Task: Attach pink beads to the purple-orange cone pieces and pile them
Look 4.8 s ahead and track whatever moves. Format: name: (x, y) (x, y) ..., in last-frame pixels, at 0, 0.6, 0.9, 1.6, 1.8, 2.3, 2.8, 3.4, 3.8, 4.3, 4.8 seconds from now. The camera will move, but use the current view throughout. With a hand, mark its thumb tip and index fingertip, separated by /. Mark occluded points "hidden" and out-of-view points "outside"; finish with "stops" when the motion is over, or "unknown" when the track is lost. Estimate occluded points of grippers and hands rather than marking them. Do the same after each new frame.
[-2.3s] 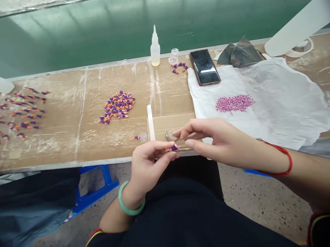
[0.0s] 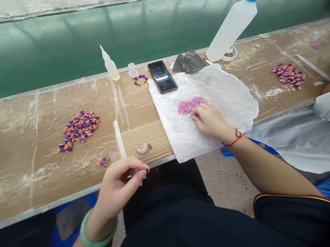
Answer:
purple-orange cone piece: (147, 171) (155, 172) (155, 172) (167, 162) (170, 155) (160, 158) (158, 162) (156, 167) (156, 165) (142, 163) (141, 164)
small pink bead: hidden hidden hidden (179, 137) (173, 151) (170, 153) (168, 158) (166, 164) (165, 169) hidden hidden
left hand: (144, 169)/(147, 173) (154, 167)/(155, 174) (153, 168)/(155, 175) (165, 159)/(168, 167) (170, 153)/(173, 160) (165, 156)/(168, 165) (164, 163)/(170, 168) (162, 163)/(166, 174) (161, 169)/(161, 180) (136, 167)/(136, 170) (134, 168)/(133, 169)
right hand: (194, 116)/(194, 120) (189, 118)/(188, 122) (189, 119)/(188, 121) (180, 134)/(183, 140) (178, 146)/(178, 155) (173, 151)/(174, 158) (167, 164)/(181, 172) (169, 162)/(172, 170) (169, 166)/(171, 174) (155, 154)/(160, 162) (145, 145)/(150, 149)

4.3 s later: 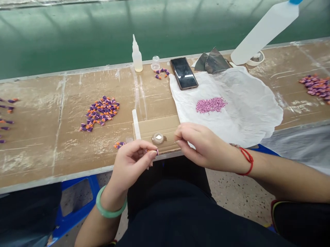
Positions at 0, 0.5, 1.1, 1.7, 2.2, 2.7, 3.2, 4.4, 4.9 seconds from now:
purple-orange cone piece: (156, 152) (153, 153) (152, 151) (157, 157) (160, 156) (160, 156) (161, 154) (110, 143) (110, 143)
left hand: (158, 151)/(157, 153) (152, 153)/(150, 154) (150, 152)/(148, 153) (155, 161)/(151, 158) (159, 162)/(156, 159) (160, 161)/(157, 159) (161, 159)/(157, 156) (100, 123)/(103, 126) (96, 126)/(96, 128)
right hand: (179, 140)/(182, 148) (163, 134)/(167, 139) (163, 134)/(169, 140) (153, 157)/(163, 161) (161, 156)/(164, 163) (165, 157)/(166, 166) (165, 151)/(165, 158) (201, 124)/(196, 127) (230, 112)/(226, 114)

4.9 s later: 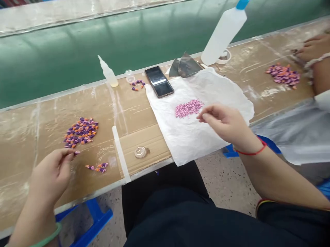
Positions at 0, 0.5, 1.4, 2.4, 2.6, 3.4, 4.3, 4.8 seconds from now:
purple-orange cone piece: (75, 153) (102, 177) (156, 179) (171, 163) (169, 164) (135, 175) (119, 179) (122, 181)
small pink bead: hidden hidden hidden (173, 157) (171, 159) hidden (128, 167) (126, 178)
left hand: (72, 154)/(73, 156) (103, 174)/(101, 177) (154, 176)/(158, 181) (170, 160)/(171, 167) (169, 162)/(169, 168) (140, 176)/(137, 177) (122, 180)/(119, 180) (124, 184)/(119, 184)
right hand: (201, 117)/(199, 119) (191, 119)/(190, 122) (189, 120)/(189, 124) (176, 154)/(179, 161) (175, 157)/(179, 163) (141, 151)/(146, 155) (128, 165)/(135, 170) (129, 178)/(134, 181)

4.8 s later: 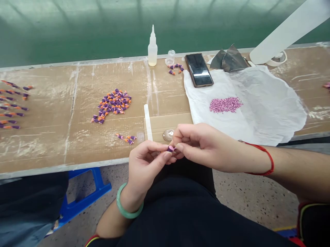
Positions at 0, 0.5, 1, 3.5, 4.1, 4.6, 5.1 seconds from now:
purple-orange cone piece: hidden hidden hidden hidden (164, 153) (169, 157) (179, 158)
right hand: (176, 148)/(182, 152) (178, 148)/(183, 152) (178, 147)/(186, 151) (239, 114)/(237, 116) (230, 112)/(226, 114) (225, 111)/(224, 115) (224, 112)/(222, 117)

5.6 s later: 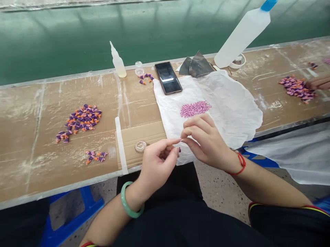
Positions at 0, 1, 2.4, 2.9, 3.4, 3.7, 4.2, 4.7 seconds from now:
purple-orange cone piece: (178, 150) (181, 149) (178, 152) (178, 153) (170, 154) (156, 160) (127, 166) (127, 167)
small pink bead: (181, 140) (181, 143) (179, 147) (175, 148) (171, 149) (165, 150) hidden hidden
left hand: (179, 148)/(182, 141) (185, 144)/(180, 149) (178, 147)/(179, 153) (177, 149)/(178, 157) (168, 150)/(170, 157) (156, 153)/(157, 158) (125, 163)/(127, 167) (126, 164)/(128, 168)
right hand: (183, 136)/(184, 142) (185, 141)/(185, 149) (183, 147)/(183, 152) (183, 148)/(184, 154) (174, 148)/(178, 156) (167, 148)/(170, 154) (143, 143)/(149, 147) (143, 144)/(148, 147)

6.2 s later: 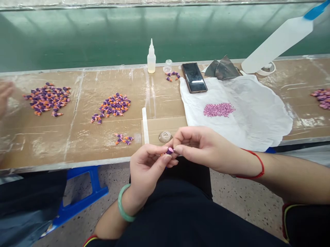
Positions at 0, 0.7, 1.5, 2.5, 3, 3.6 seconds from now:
purple-orange cone piece: hidden hidden hidden (98, 121) (97, 127) (128, 135)
left hand: (171, 154)/(168, 152) (169, 155)/(167, 153) (169, 153)/(163, 149) (99, 126)/(99, 124) (99, 130)/(100, 130) (128, 132)/(122, 134)
right hand: (172, 153)/(179, 155) (173, 150)/(175, 157) (176, 146)/(175, 147) unknown

